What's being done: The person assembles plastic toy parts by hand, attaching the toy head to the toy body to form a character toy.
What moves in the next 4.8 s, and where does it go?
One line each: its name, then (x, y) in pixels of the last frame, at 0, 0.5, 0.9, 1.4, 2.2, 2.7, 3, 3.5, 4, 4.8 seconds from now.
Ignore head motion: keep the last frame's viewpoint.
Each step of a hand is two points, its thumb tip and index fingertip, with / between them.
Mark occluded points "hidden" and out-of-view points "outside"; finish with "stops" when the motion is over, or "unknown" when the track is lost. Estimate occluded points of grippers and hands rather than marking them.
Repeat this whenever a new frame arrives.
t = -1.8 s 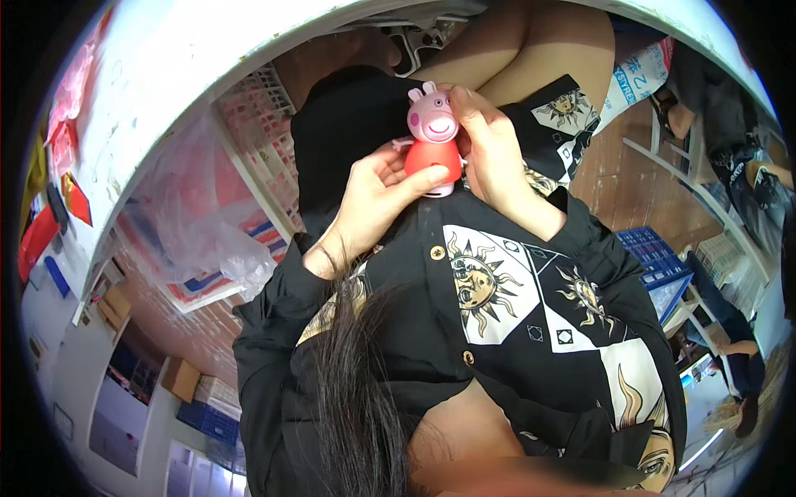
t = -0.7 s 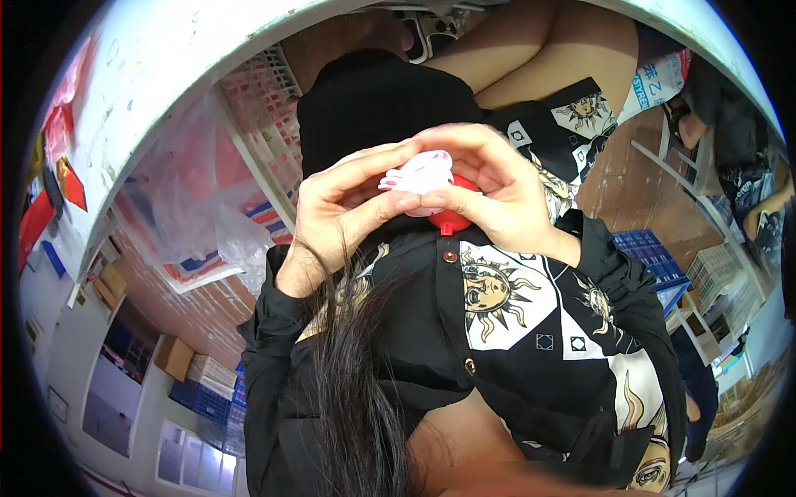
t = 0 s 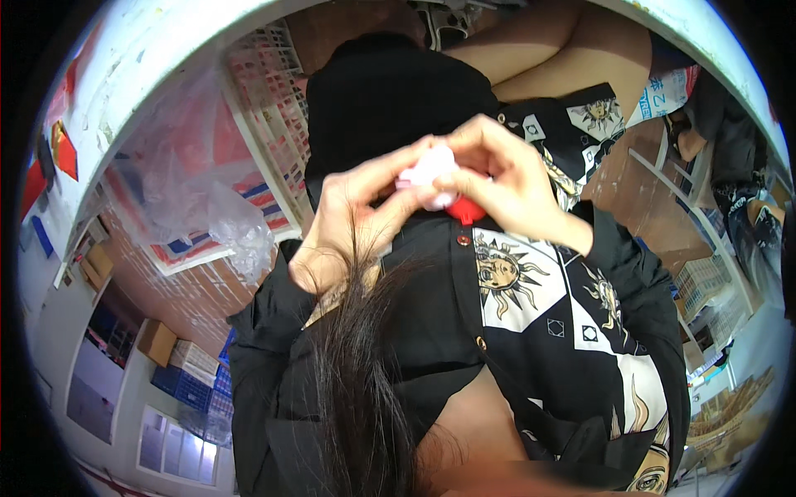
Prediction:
pink and red plastic pig toy: (445, 186) (456, 173) (468, 188) (472, 152) (504, 140) (472, 111) (469, 114) (493, 132) (498, 145) (469, 109)
left hand: (429, 191)/(426, 143) (441, 158)/(443, 126) (455, 197)/(455, 149) (463, 124)/(465, 94) (506, 199)/(501, 140) (458, 151)/(480, 126) (456, 151)/(480, 128) (490, 188)/(490, 135) (495, 203)/(495, 136) (435, 128)/(469, 119)
right hand: (440, 175)/(442, 158) (468, 152)/(467, 142) (478, 183)/(468, 148) (489, 126)/(481, 98) (553, 121)/(535, 99) (500, 160)/(509, 88) (506, 153)/(497, 98) (497, 180)/(488, 118) (506, 179)/(487, 137) (514, 134)/(481, 105)

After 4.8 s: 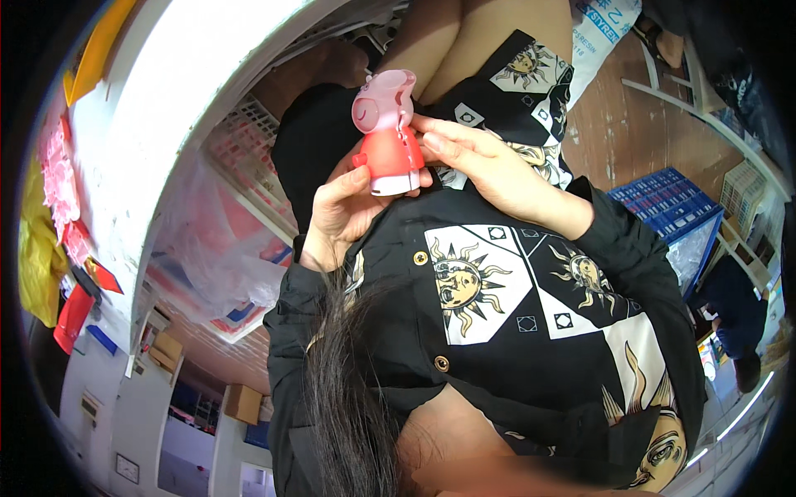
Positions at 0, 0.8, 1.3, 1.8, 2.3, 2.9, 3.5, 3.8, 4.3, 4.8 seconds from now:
pink and red plastic pig toy: (388, 134) (392, 136) (402, 134) (408, 140) (404, 134) (428, 146) (429, 150) (437, 157) (442, 163) (425, 155)
left hand: (359, 168)/(405, 137) (374, 175)/(406, 133) (403, 183)/(405, 133) (410, 189)/(404, 134) (394, 173)/(408, 138) (443, 190)/(412, 137) (437, 194)/(409, 147) (442, 199)/(417, 148) (433, 201)/(421, 158) (433, 197)/(421, 167)
right hand: (429, 140)/(402, 123) (435, 130)/(404, 127) (447, 112)/(410, 121) (447, 113)/(417, 113) (455, 130)/(418, 112) (435, 116)/(422, 106) (435, 113)/(428, 107) (444, 146)/(432, 114) (445, 148)/(435, 132) (411, 138)/(412, 131)

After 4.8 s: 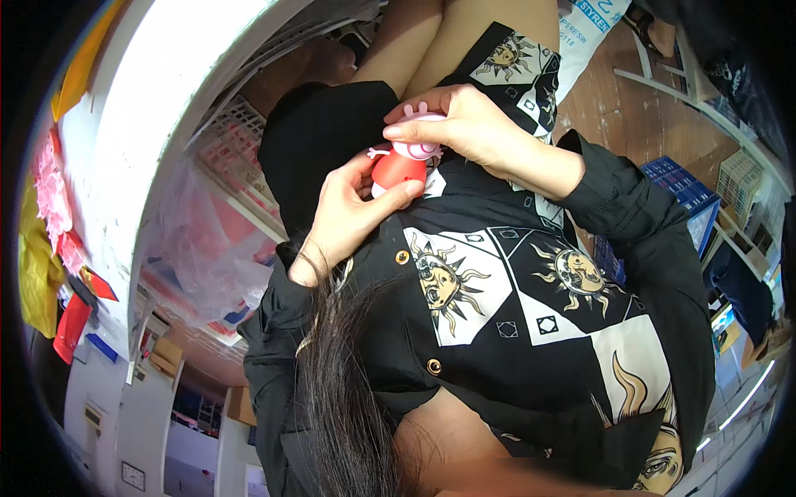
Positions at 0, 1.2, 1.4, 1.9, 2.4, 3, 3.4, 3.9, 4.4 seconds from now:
pink and red plastic pig toy: (408, 152) (389, 155) (389, 156) (389, 161) (387, 156) (392, 133) (379, 128) (345, 127) (375, 133)
left hand: (417, 193)/(405, 163) (414, 196)/(395, 155) (413, 196)/(394, 159) (415, 201)/(396, 161) (414, 202)/(393, 153) (422, 186)/(395, 135) (401, 177)/(386, 139) (342, 171)/(375, 140) (400, 183)/(387, 146)
right hand: (391, 135)/(394, 127) (397, 120)/(373, 121) (395, 123)/(370, 122) (388, 133)/(370, 128) (385, 138)/(363, 123) (404, 98)/(382, 91) (390, 124)/(373, 112) (366, 124)/(350, 115) (411, 154)/(382, 130)

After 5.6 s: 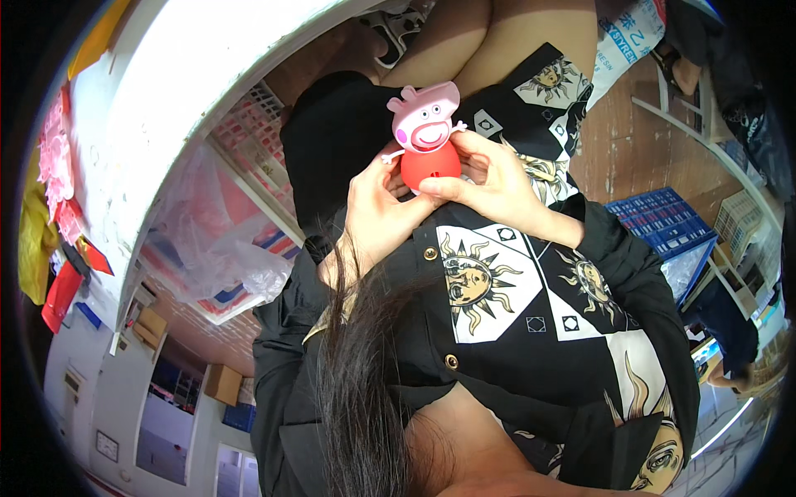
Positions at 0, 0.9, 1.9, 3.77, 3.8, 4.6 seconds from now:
pink and red plastic pig toy: (428, 140) (424, 151) outside (312, 39) (312, 38) (305, 56)
pig toy front half shell: hidden hidden outside (108, 82) stops
left hand: (447, 193)/(421, 146) (439, 201)/(416, 141) (262, 127)/(211, 2) (230, 20)/outside (226, 22)/outside (241, 71)/(165, 24)
right hand: (426, 194)/(423, 143) (424, 212)/(428, 136) (221, 82)/outside (333, 103)/(286, 51) (331, 104)/(284, 54) (339, 111)/(291, 64)

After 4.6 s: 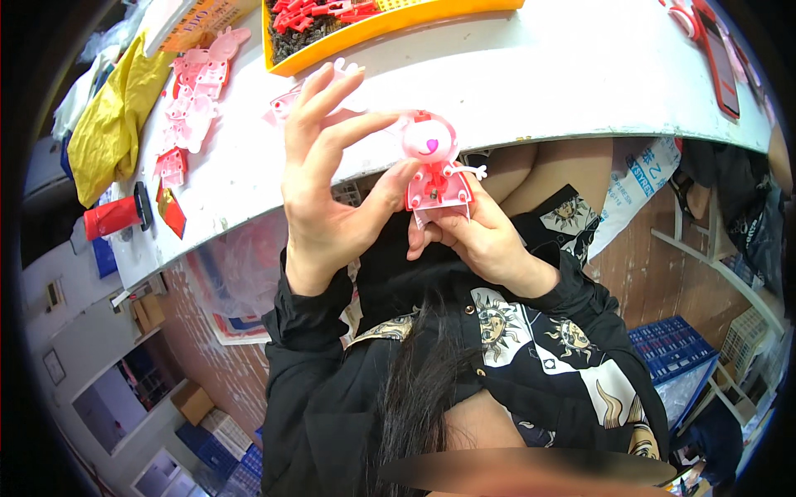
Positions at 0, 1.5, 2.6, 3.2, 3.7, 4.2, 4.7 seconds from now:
pink and red plastic pig toy: (435, 168) (445, 167) (432, 182) (426, 217) (419, 222) (421, 230) (420, 229)
left hand: (406, 161)/(390, 116) (415, 186)/(421, 144) (426, 206)/(422, 196) (422, 256)/(413, 239) (411, 241)/(390, 214) (416, 247)/(394, 202) (420, 232)/(398, 195)
right hand: (439, 203)/(418, 165) (441, 209)/(429, 164) (473, 202)/(421, 184) (463, 249)/(408, 215) (452, 258)/(400, 219) (453, 261)/(402, 226) (464, 250)/(405, 232)

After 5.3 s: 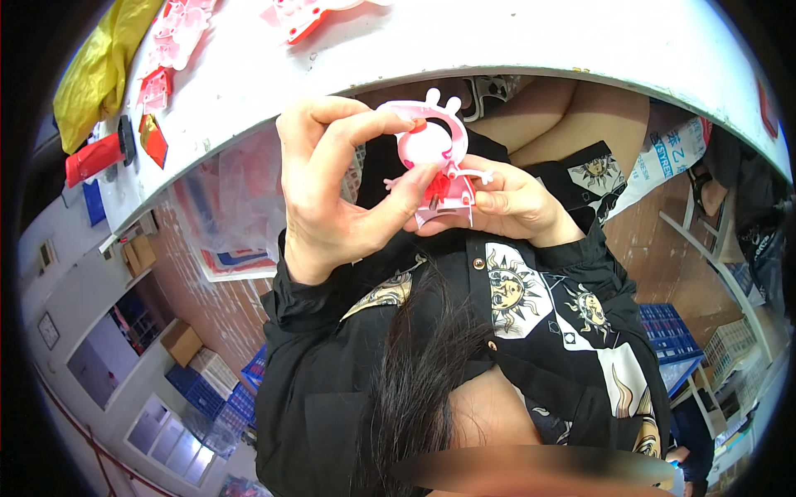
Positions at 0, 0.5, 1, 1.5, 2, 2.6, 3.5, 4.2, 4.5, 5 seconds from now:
pink and red plastic pig toy: (438, 162) (443, 151) (452, 138) (449, 138) (448, 137) (456, 135) (451, 132) (461, 136) (463, 136) (447, 137)
left hand: (419, 166)/(404, 123) (409, 150)/(387, 96) (430, 183)/(428, 158) (429, 177)/(430, 161) (407, 158)/(397, 121) (406, 149)/(401, 130) (401, 139)/(401, 120) (411, 153)/(411, 132) (418, 157)/(417, 135) (405, 140)/(407, 122)
right hand: (485, 191)/(415, 162) (496, 180)/(418, 151) (503, 174)/(426, 140) (500, 171)/(430, 127) (513, 166)/(424, 136) (520, 159)/(430, 135) (488, 181)/(425, 123) (509, 174)/(428, 134) (517, 170)/(429, 138) (482, 183)/(430, 126)

